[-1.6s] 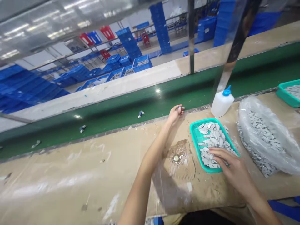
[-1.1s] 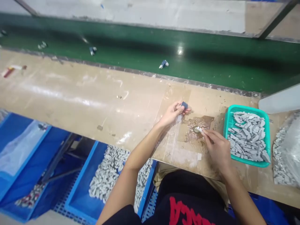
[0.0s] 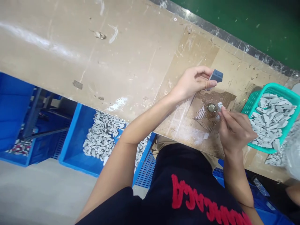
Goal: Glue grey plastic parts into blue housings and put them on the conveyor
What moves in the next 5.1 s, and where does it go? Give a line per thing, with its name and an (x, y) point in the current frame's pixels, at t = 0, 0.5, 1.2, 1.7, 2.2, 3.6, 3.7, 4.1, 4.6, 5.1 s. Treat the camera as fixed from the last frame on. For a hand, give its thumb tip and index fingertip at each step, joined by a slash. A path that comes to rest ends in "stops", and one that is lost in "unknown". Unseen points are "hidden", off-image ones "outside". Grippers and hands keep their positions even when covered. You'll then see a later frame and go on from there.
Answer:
blue plastic housing: (217, 76) (221, 83) (256, 114) (250, 109) (277, 111) (243, 8) (248, 6) hidden hidden hidden
small grey plastic part: (220, 106) (222, 107) (237, 118) (232, 112) (238, 110) hidden hidden hidden hidden hidden
left hand: (219, 83)/(215, 77) (219, 90)/(221, 87) (235, 126)/(233, 118) (224, 117)/(228, 113) (229, 116)/(216, 114) (253, 16)/outside (255, 22)/(254, 7) unknown
right hand: (219, 115)/(217, 108) (224, 115)/(222, 110) (238, 125)/(245, 120) (234, 124)/(233, 112) (258, 123)/(239, 98) unknown

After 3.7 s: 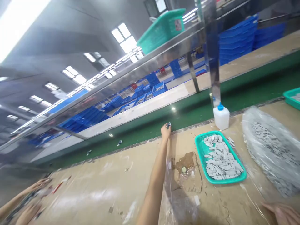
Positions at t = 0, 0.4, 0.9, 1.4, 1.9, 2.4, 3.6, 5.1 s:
blue plastic housing: (168, 125) (114, 145) stops
blue plastic housing: hidden (175, 121) (175, 121) (175, 121) (175, 121) (175, 121) (155, 154) (154, 158)
small grey plastic part: hidden hidden hidden hidden hidden (211, 138) (187, 162) (179, 166)
left hand: (171, 128)/(169, 124) (162, 158)/(171, 147) (138, 174)/(142, 147) (159, 174)/(139, 165) (166, 173)/(152, 172) (176, 148)/(178, 149) (171, 153)/(172, 147) (166, 149)/(168, 148)

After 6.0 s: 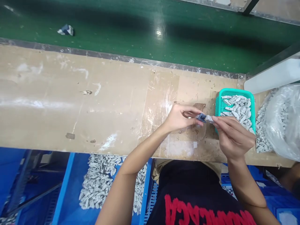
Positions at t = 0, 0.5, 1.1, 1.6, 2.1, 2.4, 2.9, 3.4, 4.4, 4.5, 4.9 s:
blue plastic housing: (201, 117) (201, 115) (196, 114) (191, 117) (172, 71) (165, 52) (145, 45) stops
blue plastic housing: hidden (252, 60) (252, 60) (252, 60) (252, 60) (252, 60) (243, 57) (203, 99) (173, 101) (173, 101) (173, 99)
small grey plastic part: (209, 118) (204, 115) (201, 110) (196, 112) hidden hidden hidden hidden hidden hidden hidden
small grey plastic part: hidden hidden hidden hidden hidden hidden (251, 111) (219, 122) (189, 118) stops
left hand: (205, 125)/(204, 116) (207, 123)/(204, 113) (199, 112)/(198, 113) (196, 117)/(191, 115) unknown
right hand: (216, 125)/(214, 120) (213, 124)/(205, 116) (209, 118)/(199, 102) (198, 118)/(189, 107) (233, 104)/(228, 102) (228, 103)/(224, 104) (263, 109)/(244, 103) (228, 121)/(214, 118) (192, 123)/(190, 119) (191, 123)/(189, 120) (194, 123)/(190, 119)

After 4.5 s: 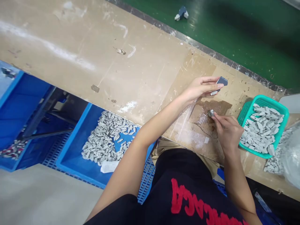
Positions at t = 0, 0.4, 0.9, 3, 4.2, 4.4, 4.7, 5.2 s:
blue plastic housing: (222, 83) (221, 81) (220, 90) (208, 118) (189, 32) stops
blue plastic housing: hidden hidden hidden outside (272, 63) (270, 61) (247, 83) (216, 83)
small grey plastic part: (211, 112) (214, 112) (225, 112) (234, 115) hidden hidden hidden hidden
small grey plastic part: hidden hidden hidden hidden hidden hidden (267, 116) (218, 114)
left hand: (226, 86)/(223, 81) (224, 84)/(223, 81) (224, 96)/(223, 92) (224, 121)/(217, 118) (267, 70)/(269, 63) (258, 70)/(262, 62) (231, 85)/(231, 81) (214, 85)/(213, 81)
right hand: (213, 117)/(212, 113) (217, 118)/(216, 112) (227, 119)/(228, 112) (245, 119)/(227, 106) (259, 110)/(250, 106) (270, 108)/(259, 106) (279, 119)/(262, 110) (221, 117)/(216, 113)

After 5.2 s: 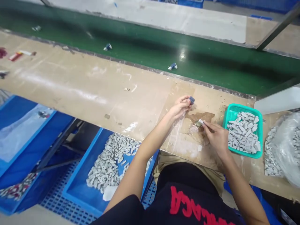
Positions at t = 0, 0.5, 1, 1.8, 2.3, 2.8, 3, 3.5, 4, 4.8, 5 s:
blue plastic housing: (191, 100) (192, 95) (194, 99) (205, 115) (207, 119) (204, 118) (199, 117) (195, 123) (176, 94) (175, 70) (175, 70)
blue plastic housing: hidden hidden hidden hidden hidden hidden (263, 86) (263, 86) (263, 86) (259, 83) (256, 83)
small grey plastic part: (201, 122) (198, 122) (197, 122) (213, 115) (211, 116) (210, 117) (206, 115) hidden hidden hidden hidden
small grey plastic part: hidden hidden hidden hidden hidden hidden hidden hidden hidden (250, 132) (255, 136)
left hand: (192, 101)/(191, 98) (191, 96)/(193, 93) (193, 101)/(194, 95) (205, 118)/(207, 111) (208, 122)/(209, 114) (208, 121)/(207, 114) (205, 116)/(204, 114) (200, 123)/(201, 119) (191, 92)/(189, 89) (242, 86)/(242, 82) (235, 87)/(238, 85)
right hand: (203, 124)/(201, 122) (201, 126)/(199, 123) (202, 125)/(199, 122) (218, 121)/(215, 114) (215, 123)/(210, 116) (210, 123)/(204, 116) (213, 120)/(210, 111) (211, 115)/(195, 111) (237, 121)/(233, 112) (251, 133)/(244, 130) (254, 137)/(246, 134)

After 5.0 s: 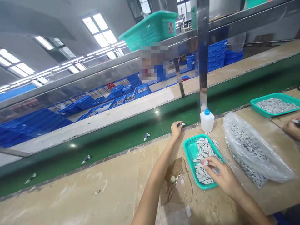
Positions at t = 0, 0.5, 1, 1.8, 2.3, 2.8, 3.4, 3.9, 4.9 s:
blue plastic housing: (181, 124) (148, 171) (130, 182) (133, 183) (133, 183) (131, 185) (148, 186) (148, 186) (135, 180)
small grey plastic part: (205, 163) (173, 179) (173, 177) (170, 179) (168, 178) (169, 178) (162, 177) (164, 177) (148, 167)
left hand: (182, 126)/(183, 123) (159, 166)/(157, 157) (152, 168)/(152, 158) (153, 167)/(155, 158) (153, 166)/(155, 158) (151, 168)/(155, 162) (166, 182)/(165, 175) (165, 183)/(165, 177) (151, 175)/(148, 168)
right hand: (203, 166)/(201, 165) (173, 177)/(176, 178) (172, 178)/(173, 174) (170, 182)/(172, 179) (170, 182)/(170, 178) (172, 181)/(169, 178) (169, 179)/(160, 177) (170, 180)/(161, 178) (187, 173)/(186, 162)

